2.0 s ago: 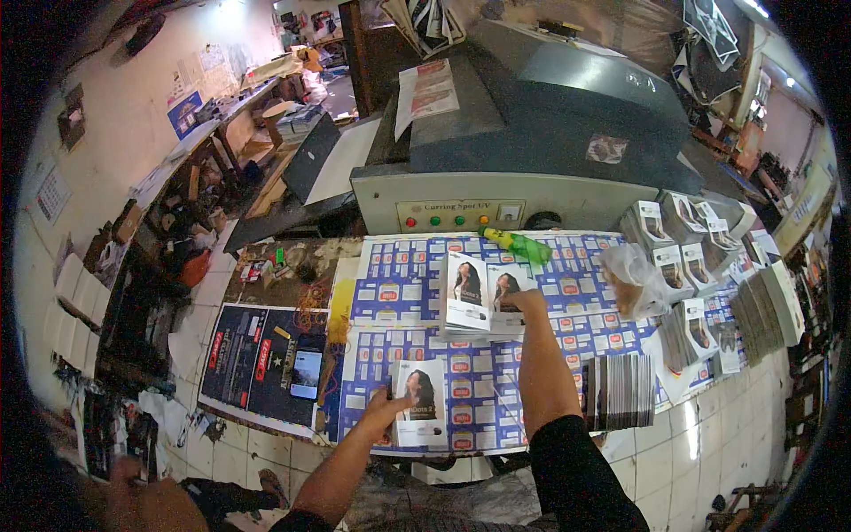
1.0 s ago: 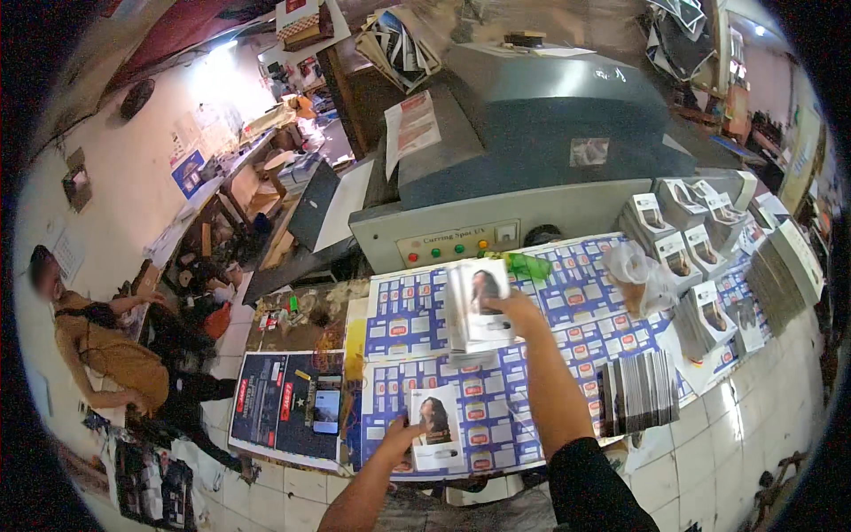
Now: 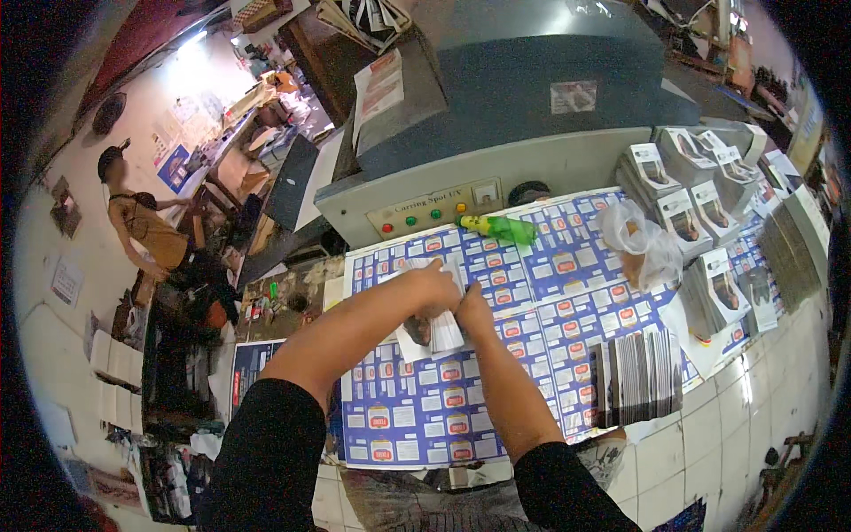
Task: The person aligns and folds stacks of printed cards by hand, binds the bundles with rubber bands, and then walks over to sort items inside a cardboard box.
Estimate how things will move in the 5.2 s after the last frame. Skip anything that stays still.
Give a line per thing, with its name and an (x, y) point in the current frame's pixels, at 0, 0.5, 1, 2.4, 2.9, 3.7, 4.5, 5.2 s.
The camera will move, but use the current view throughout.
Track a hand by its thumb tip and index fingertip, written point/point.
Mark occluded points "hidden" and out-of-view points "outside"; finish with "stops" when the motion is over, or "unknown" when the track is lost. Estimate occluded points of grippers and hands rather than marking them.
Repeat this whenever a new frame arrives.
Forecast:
stack of white cards with a woman's portrait: (431, 319) (425, 316) (430, 310) (444, 366) (439, 359) (443, 393) (411, 412) (436, 390)
left hand: (423, 308)/(447, 310) (420, 326)/(457, 283) (412, 300)/(381, 281) (440, 415)/(419, 378) (439, 415)/(412, 373) (446, 448)/(429, 418) (420, 439)/(413, 424) (426, 413)/(413, 393)
right hand: (446, 299)/(472, 287) (435, 305)/(459, 289) (437, 315)/(466, 296) (461, 348)/(467, 326) (455, 340)/(466, 312) (440, 374)/(444, 347) (417, 405)/(415, 378) (447, 389)/(454, 358)

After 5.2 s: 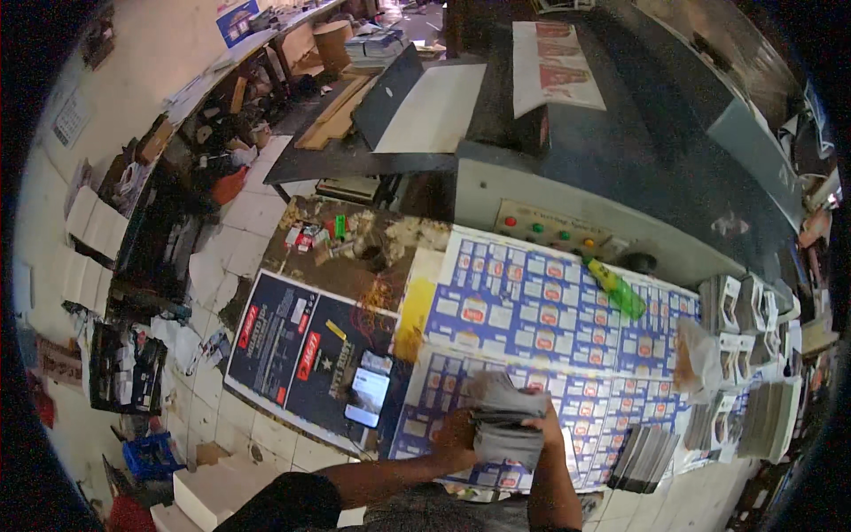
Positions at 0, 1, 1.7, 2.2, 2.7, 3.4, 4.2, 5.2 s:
stack of white cards with a woman's portrait: (505, 419) (476, 424) (491, 452) (498, 438) (502, 437) (494, 443) (490, 443) (497, 445)
left hand: (497, 443)/(483, 415) (472, 452)/(462, 420) (448, 417)/(451, 403) (444, 396)/(472, 369) (462, 409)/(473, 381) (468, 380)/(491, 379) (469, 426)/(475, 402) (474, 446)/(472, 398)
right hand: (515, 420)/(526, 389) (494, 428)/(496, 404) (505, 459)/(504, 415) (561, 409)/(531, 374) (553, 409)/(534, 384) (518, 436)/(517, 389) (551, 421)/(530, 391) (524, 462)/(540, 405)

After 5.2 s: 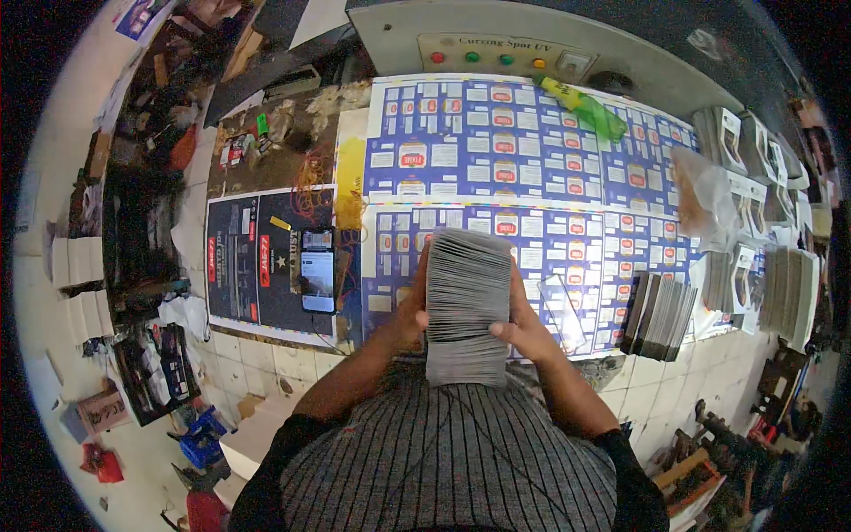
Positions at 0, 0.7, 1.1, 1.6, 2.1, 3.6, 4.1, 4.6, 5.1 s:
stack of white cards with a woman's portrait: (468, 307) (459, 302) (469, 308) (467, 314) (468, 321) (470, 292) (470, 284) (463, 282) (491, 286)
left hand: (440, 312)/(436, 255) (396, 234)/(441, 222) (423, 274)/(445, 243) (442, 325)/(446, 280) (431, 342)/(441, 277) (463, 331)/(465, 294) (481, 323)/(489, 283) (461, 287)/(457, 249) (474, 310)/(460, 251)
right hand: (497, 326)/(512, 250) (526, 239)/(487, 216) (526, 278)/(507, 234) (514, 315)/(502, 275) (504, 362)/(507, 281) (477, 337)/(500, 268) (490, 308)/(516, 254) (485, 322)/(515, 242) (493, 309)/(497, 264)

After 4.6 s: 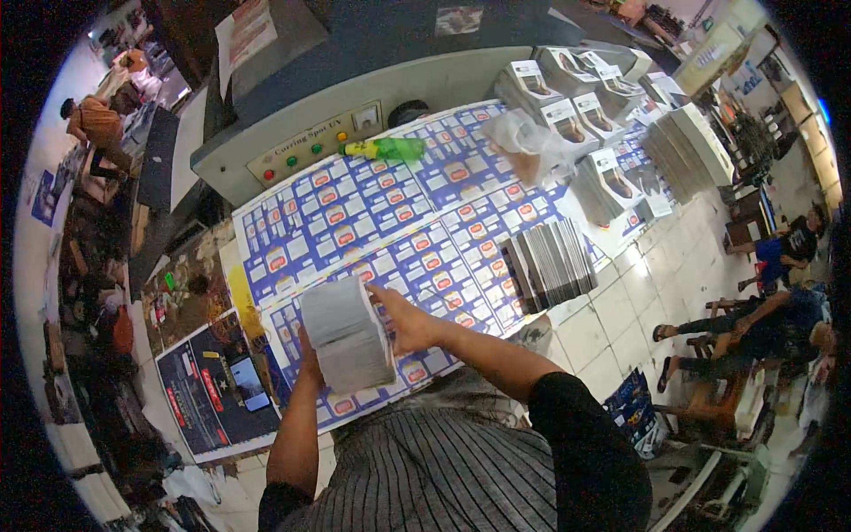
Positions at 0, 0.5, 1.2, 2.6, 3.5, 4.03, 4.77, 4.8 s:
stack of white cards with a woman's portrait: (347, 335) (359, 324) (357, 331) (419, 327) (362, 341) (418, 330) (406, 270) (397, 265)
left hand: (347, 340)/(335, 314) (351, 348)/(317, 310) (350, 350)/(325, 309) (395, 371)/(386, 311) (369, 350)/(363, 285) (419, 348)/(405, 278) (402, 281)/(405, 238) (394, 272)/(395, 225)
right hand: (380, 357)/(368, 283) (372, 341)/(360, 307) (539, 205)/(544, 195) (467, 298)/(464, 278) (428, 310)/(422, 301) (456, 386)/(467, 379) (515, 404)/(515, 381) (512, 405)/(512, 384)

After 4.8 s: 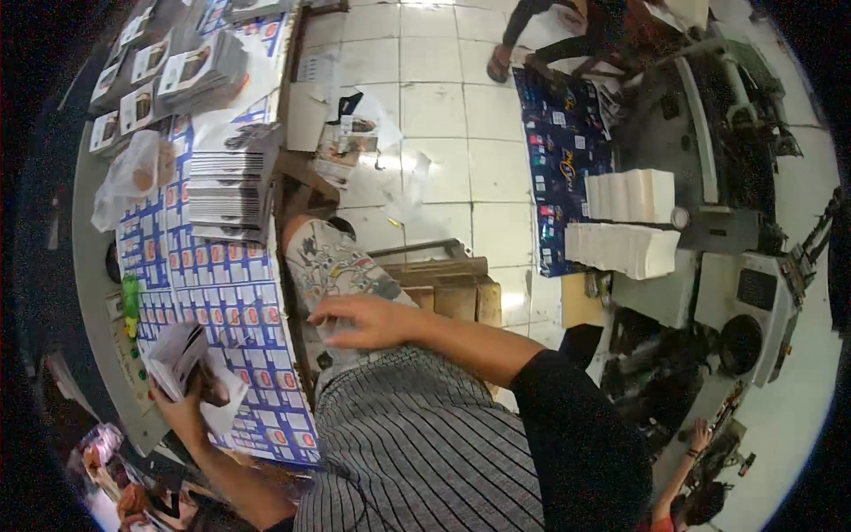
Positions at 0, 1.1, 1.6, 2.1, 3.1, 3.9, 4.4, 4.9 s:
stack of white cards with a woman's portrait: (189, 366) (210, 388) (213, 385) (214, 384) (105, 299) (111, 167) (103, 173) (103, 173)
left hand: (191, 374)/(160, 359) (208, 371)/(183, 379) (231, 388)/(196, 399) (227, 390)/(194, 391) (107, 296)/(109, 280) (108, 168)/(118, 151) (84, 235)/(89, 232) (170, 328)/(161, 323)
right hand: (328, 340)/(313, 318) (323, 298)/(323, 284) (325, 293)/(328, 281) (319, 294)/(320, 279) (220, 297)/(217, 279) (221, 317)/(227, 307) (224, 318)/(226, 306) (400, 284)/(399, 267)

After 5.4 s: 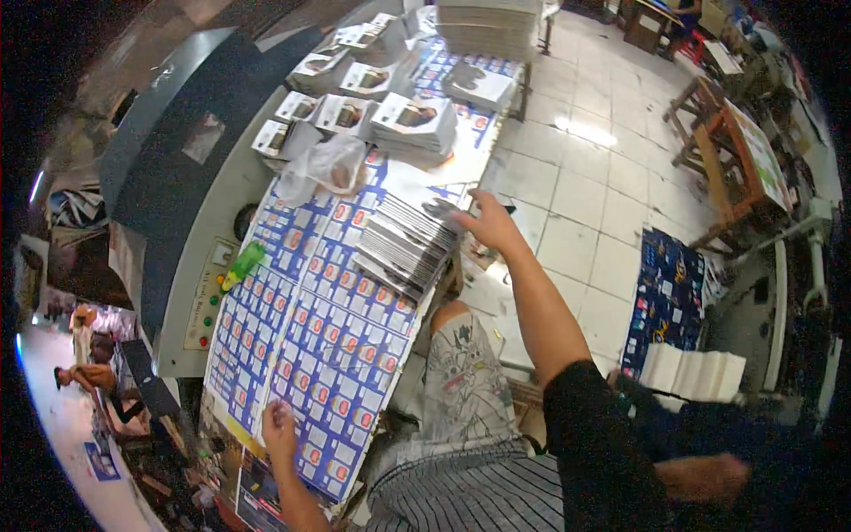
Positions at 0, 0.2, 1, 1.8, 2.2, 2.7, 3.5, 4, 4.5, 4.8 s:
bundle of cards with a dark grey picture: (480, 84) (480, 84) (480, 84) (467, 84) (443, 84) (471, 87) (365, 349) (271, 392) (261, 398) (263, 393)
left hand: (287, 410)/(277, 400) (286, 452)/(275, 442) (347, 298)/(320, 281) (350, 307)/(324, 285) (348, 307)/(323, 286) (355, 305)/(329, 282) (365, 339)/(357, 305) (289, 402)/(266, 388) (279, 403)/(241, 395) (282, 398)/(250, 390)
right hand: (455, 213)/(473, 191) (420, 207)/(440, 190) (489, 132)/(492, 138) (491, 86)/(495, 89) (466, 87)/(470, 93) (494, 93)/(505, 97) (388, 314)/(385, 289) (323, 360)/(307, 329) (351, 360)/(347, 340) (345, 372)/(339, 352)

